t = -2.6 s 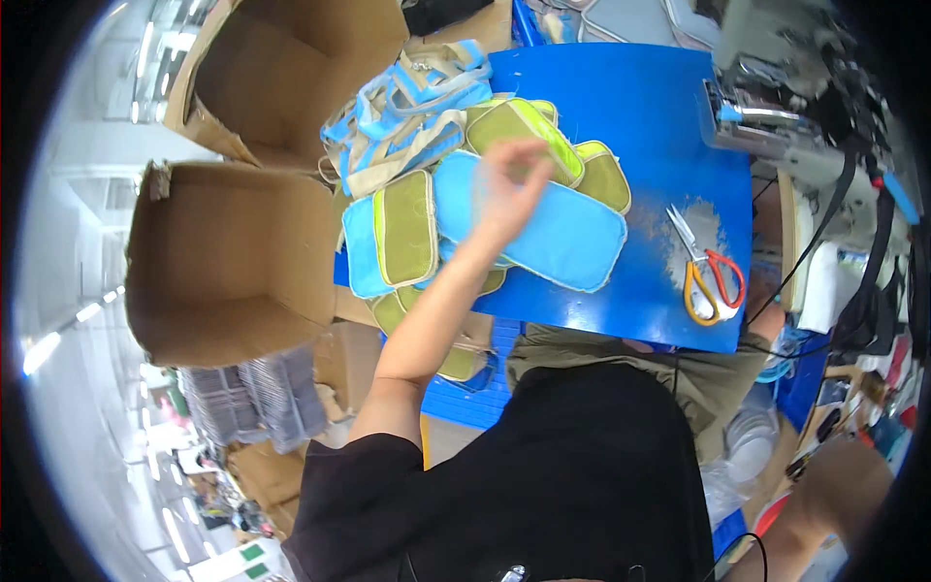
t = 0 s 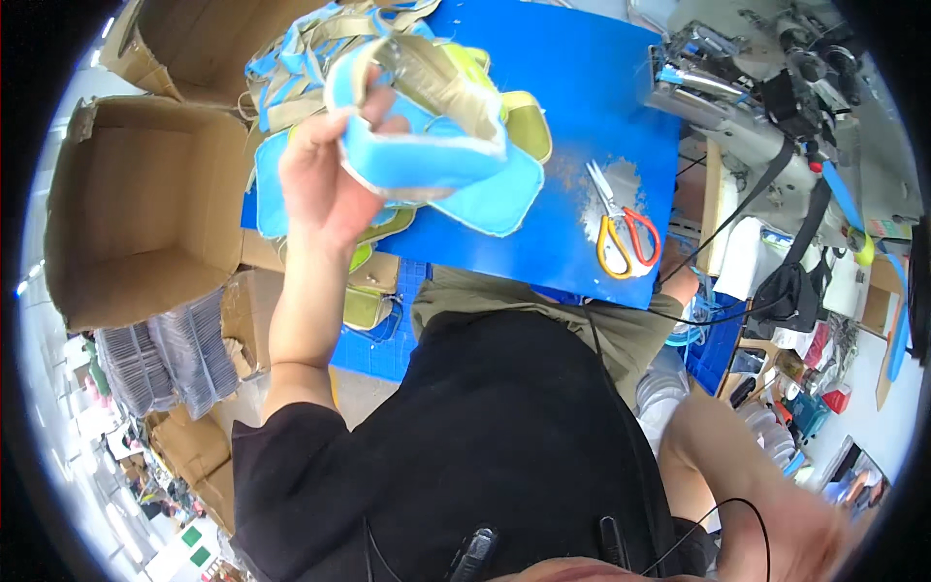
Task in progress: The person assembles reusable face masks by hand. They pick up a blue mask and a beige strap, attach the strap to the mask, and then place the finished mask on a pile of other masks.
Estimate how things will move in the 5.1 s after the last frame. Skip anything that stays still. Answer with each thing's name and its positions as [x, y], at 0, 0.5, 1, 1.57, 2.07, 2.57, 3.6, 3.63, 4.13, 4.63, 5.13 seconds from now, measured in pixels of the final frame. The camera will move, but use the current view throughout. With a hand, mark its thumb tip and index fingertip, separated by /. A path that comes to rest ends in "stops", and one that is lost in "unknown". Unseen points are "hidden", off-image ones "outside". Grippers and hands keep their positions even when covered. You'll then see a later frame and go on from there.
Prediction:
blue and beige zippered fabric loop: [417, 128] [545, 159] [608, 170] [679, 242] [718, 236] [715, 230] [708, 243] [709, 244] [695, 236] [628, 270] [619, 284]
left hand: [335, 123]/[384, 74] [452, 31]/[485, 32] [436, 10]/[476, 14] [613, 148]/[636, 152] [635, 162]/[626, 81] [638, 165]/[615, 74] [645, 177]/[629, 105] [645, 178]/[630, 108] [630, 203]/[622, 122] [569, 232]/[573, 205] [590, 293]/[604, 255]

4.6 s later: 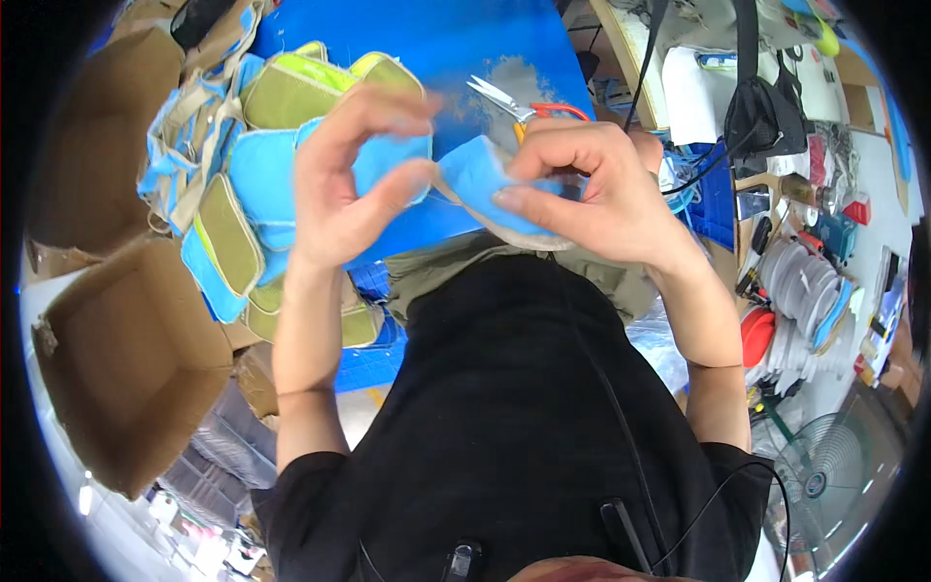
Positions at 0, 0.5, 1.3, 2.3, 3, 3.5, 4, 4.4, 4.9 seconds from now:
blue and beige zippered fabric loop: [498, 192] [524, 207] [516, 199] [503, 232] [466, 237] [481, 202] [428, 224] [426, 164] [454, 173]
blue and olive mesh fabric panel: [375, 160] [375, 160] [375, 160] [375, 160] [356, 151] [349, 107] [369, 146] [389, 93] [422, 78]
left hand: [438, 173]/[431, 140] [501, 227]/[500, 174] [490, 198]/[450, 176] [485, 219]/[486, 185] [337, 190]/[343, 170] [303, 129]/[306, 117] [340, 154]/[334, 134] [365, 120]/[345, 105] [424, 108]/[418, 100]
right hand: [510, 203]/[530, 196] [555, 224]/[568, 214] [545, 205]/[552, 197] [526, 227]/[533, 221] [527, 279]/[515, 271] [539, 265]/[517, 250] [488, 196]/[473, 182] [470, 146]/[463, 128] [471, 152]/[472, 132]

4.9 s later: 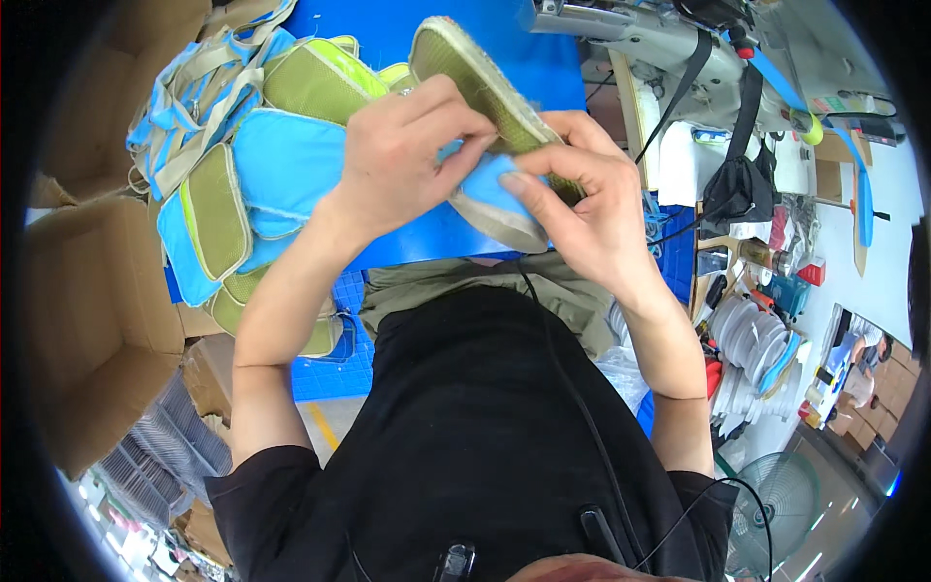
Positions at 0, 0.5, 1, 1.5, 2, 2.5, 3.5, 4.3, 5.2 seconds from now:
blue and beige zippered fabric loop: [495, 198] [492, 214] [482, 222] [493, 205] [494, 220] [510, 175] [498, 184] [502, 206] [496, 209]
blue and olive mesh fabric panel: [492, 105] [495, 119] [490, 151] [506, 147] [522, 147] [543, 124] [576, 146] [565, 171] [548, 145]
left hand: [477, 131]/[477, 123] [468, 143]/[475, 120] [464, 112]/[459, 95] [444, 109]/[458, 117] [482, 117]/[484, 149] [498, 134]/[517, 130] [482, 133]/[474, 125] [469, 160]/[443, 157] [486, 149]/[455, 133]
right hand: [517, 183]/[522, 166] [517, 203]/[522, 186] [520, 221]/[525, 207] [537, 197]/[543, 188] [535, 198]/[545, 188] [553, 184]/[562, 175] [550, 189]/[553, 179] [555, 198]/[582, 205] [546, 215]/[524, 179]

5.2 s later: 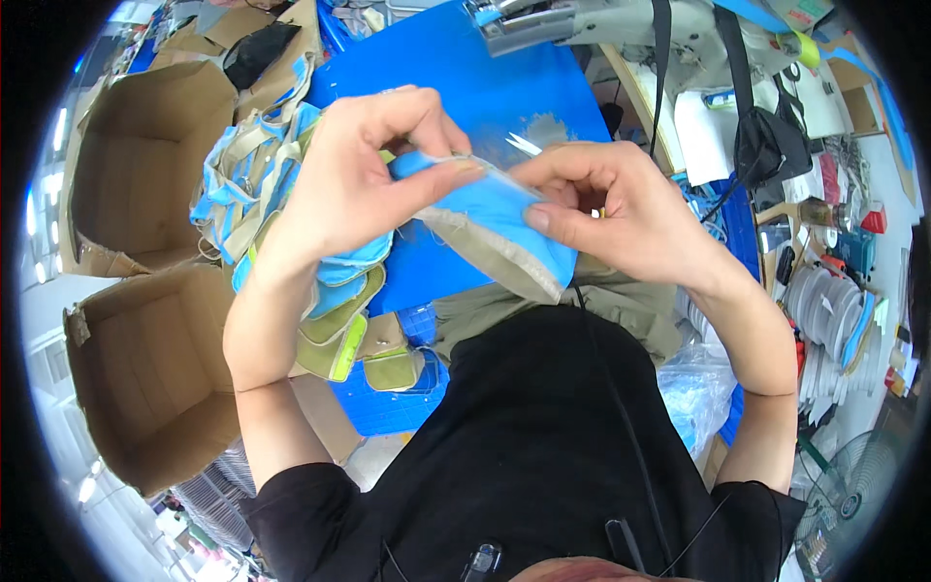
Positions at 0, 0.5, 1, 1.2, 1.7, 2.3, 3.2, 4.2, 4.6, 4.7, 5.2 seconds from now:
blue and beige zippered fabric loop: [487, 226] [460, 168] [460, 102] [457, 101] [455, 80] [457, 67] [460, 47] [483, 113] [490, 118] [486, 127] [499, 126]
blue and olive mesh fabric panel: [473, 163] [551, 219] [545, 150] [544, 148] [531, 129] [515, 118] [507, 88] [509, 57] [519, 58] [518, 66] [521, 66]
left hand: [465, 177]/[430, 172] [462, 80]/[444, 56] [458, 20]/[465, 1] [452, 20]/[461, 0] outside outside [492, 22]/[483, 19] [428, 10]/[447, 12] [499, 185]/[501, 155] [510, 197]/[511, 162] [541, 214]/[540, 166]
right hand: [536, 221]/[512, 194] [513, 145]/[484, 131] [509, 75]/[480, 66] [509, 68]/[479, 61] [505, 46]/[481, 43] [503, 35]/[490, 39] [505, 43]/[490, 44] [513, 168]/[522, 182] [538, 140]/[527, 161] [530, 115]/[522, 136] [491, 26]/[515, 24]

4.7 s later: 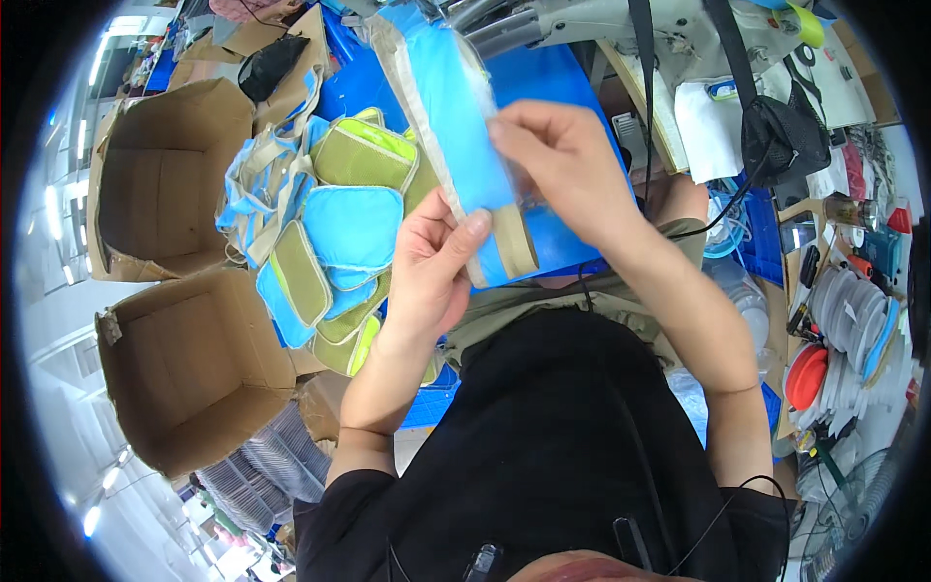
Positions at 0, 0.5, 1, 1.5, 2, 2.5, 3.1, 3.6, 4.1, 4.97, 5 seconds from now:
blue and beige zippered fabric loop: [454, 145] [466, 143] [458, 144] [470, 142] [467, 136] [433, 118] [446, 99] [442, 86] [409, 90] [448, 94] [448, 92]
blue and olive mesh fabric panel: [480, 80] [480, 81] [480, 82] [486, 72] [475, 70] [463, 68] hidden hidden [446, 59] hidden hidden
left hand: [480, 214]/[486, 176] [507, 230]/[510, 180] [494, 234]/[499, 189] [392, 27]/[425, 30] [415, 92]/[404, 60] [402, 80]/[374, 60] [478, 114]/[473, 86] [455, 77]/[451, 58] [424, 59]/[396, 34] [444, 72]/[450, 52] [444, 70]/[450, 51]
right hand: [493, 130]/[491, 151] [452, 42]/[479, 35] [495, 171]/[494, 169] [515, 202]/[507, 158] [512, 194]/[503, 179] [481, 119]/[484, 104] [471, 107]/[477, 91] [460, 78]/[462, 60] [441, 81]/[461, 59] [457, 74]/[465, 54] [457, 71]/[465, 53]

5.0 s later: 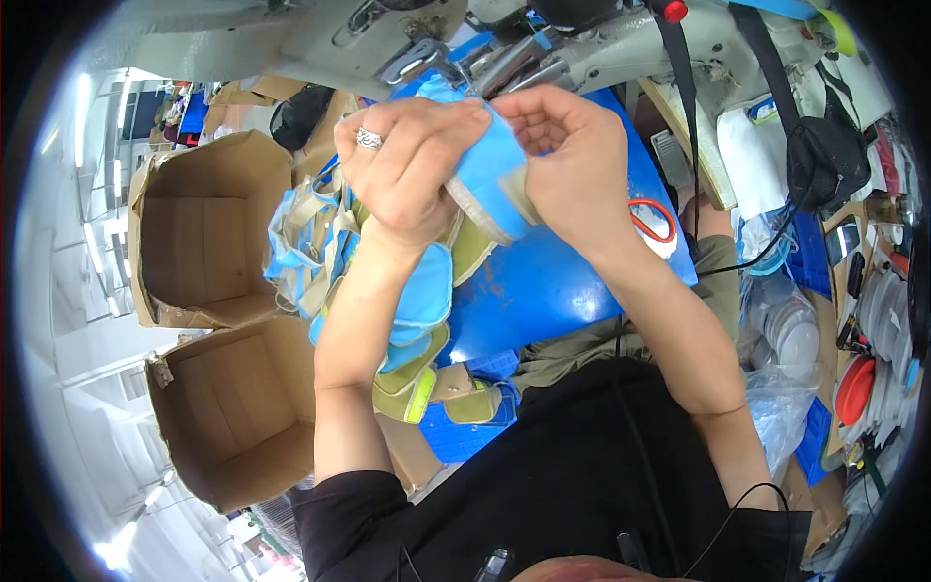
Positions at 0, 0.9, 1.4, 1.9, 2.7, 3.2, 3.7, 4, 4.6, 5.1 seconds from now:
blue and beige zippered fabric loop: [484, 164] [493, 161] [489, 170] [464, 194] [491, 195] [484, 168] [432, 165] [437, 171] [480, 162] [468, 157]
blue and olive mesh fabric panel: hidden hidden hidden [498, 151] [515, 146] [500, 141] [484, 136] [486, 136] hidden hidden
left hand: [477, 141]/[481, 120] [494, 162]/[499, 133] [478, 137]/[482, 109] [470, 138]/[465, 121] [497, 183]/[498, 132] [478, 151]/[483, 105] [432, 121]/[441, 120] [452, 129]/[456, 106] [478, 152]/[485, 108] [435, 126]/[467, 118]
right hand: [491, 138]/[497, 115] [506, 151]/[499, 125] [512, 148]/[503, 127] [500, 177]/[495, 145] [511, 171]/[497, 142] [497, 141]/[489, 117] [487, 154]/[479, 129] [487, 152]/[480, 127] [498, 126]/[492, 108] [489, 133]/[491, 109]

